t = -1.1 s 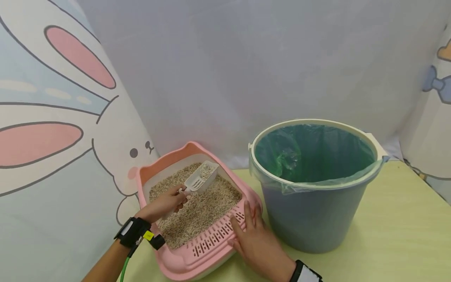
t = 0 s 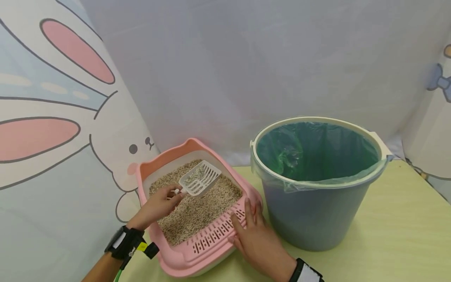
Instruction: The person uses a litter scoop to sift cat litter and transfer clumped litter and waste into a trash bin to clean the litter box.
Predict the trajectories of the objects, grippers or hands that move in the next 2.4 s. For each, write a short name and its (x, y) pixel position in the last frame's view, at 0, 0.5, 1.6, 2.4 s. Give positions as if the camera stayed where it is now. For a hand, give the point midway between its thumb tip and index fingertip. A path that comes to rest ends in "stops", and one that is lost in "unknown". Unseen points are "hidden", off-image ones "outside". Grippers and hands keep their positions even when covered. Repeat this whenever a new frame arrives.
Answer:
white slotted litter scoop: (197, 179) (195, 180) (204, 172) (252, 135)
left hand: (190, 192) (187, 190) (193, 186) (233, 146)

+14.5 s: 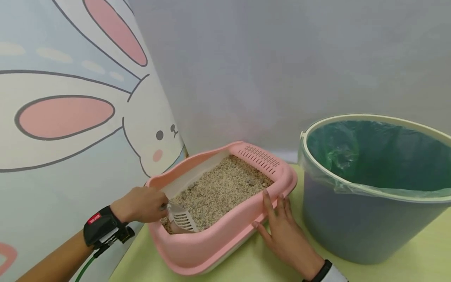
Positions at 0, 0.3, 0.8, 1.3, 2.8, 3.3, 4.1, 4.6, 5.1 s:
white slotted litter scoop: (181, 219) (184, 219) (188, 218) (191, 218) (200, 212) (205, 208) (212, 204) (216, 203) (221, 201)
left hand: (167, 213) (169, 211) (175, 213) (178, 215) (190, 217) (197, 210) (206, 208) (209, 208) (214, 207)

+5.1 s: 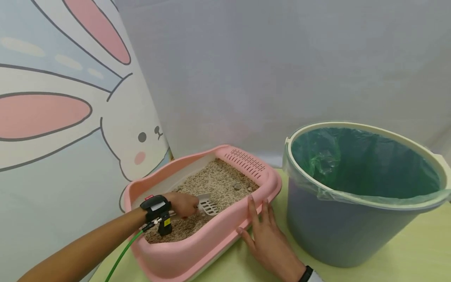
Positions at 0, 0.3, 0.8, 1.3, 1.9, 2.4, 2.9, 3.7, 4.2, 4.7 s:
white slotted litter scoop: (206, 206) (207, 205) (214, 201) (222, 196) (223, 191) (216, 177) (211, 170) (211, 178) (205, 172) (205, 168)
left hand: (199, 212) (201, 212) (207, 207) (215, 204) (213, 201) (204, 189) (204, 184) (199, 184) (201, 168) (203, 170)

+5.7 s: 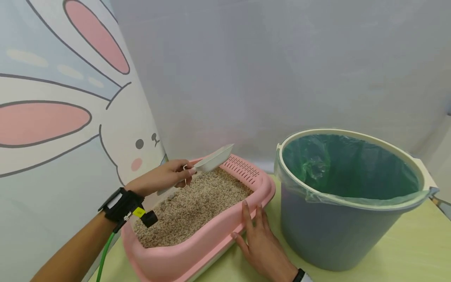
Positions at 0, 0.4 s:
white slotted litter scoop: (211, 161) (241, 139)
left hand: (200, 173) (221, 155)

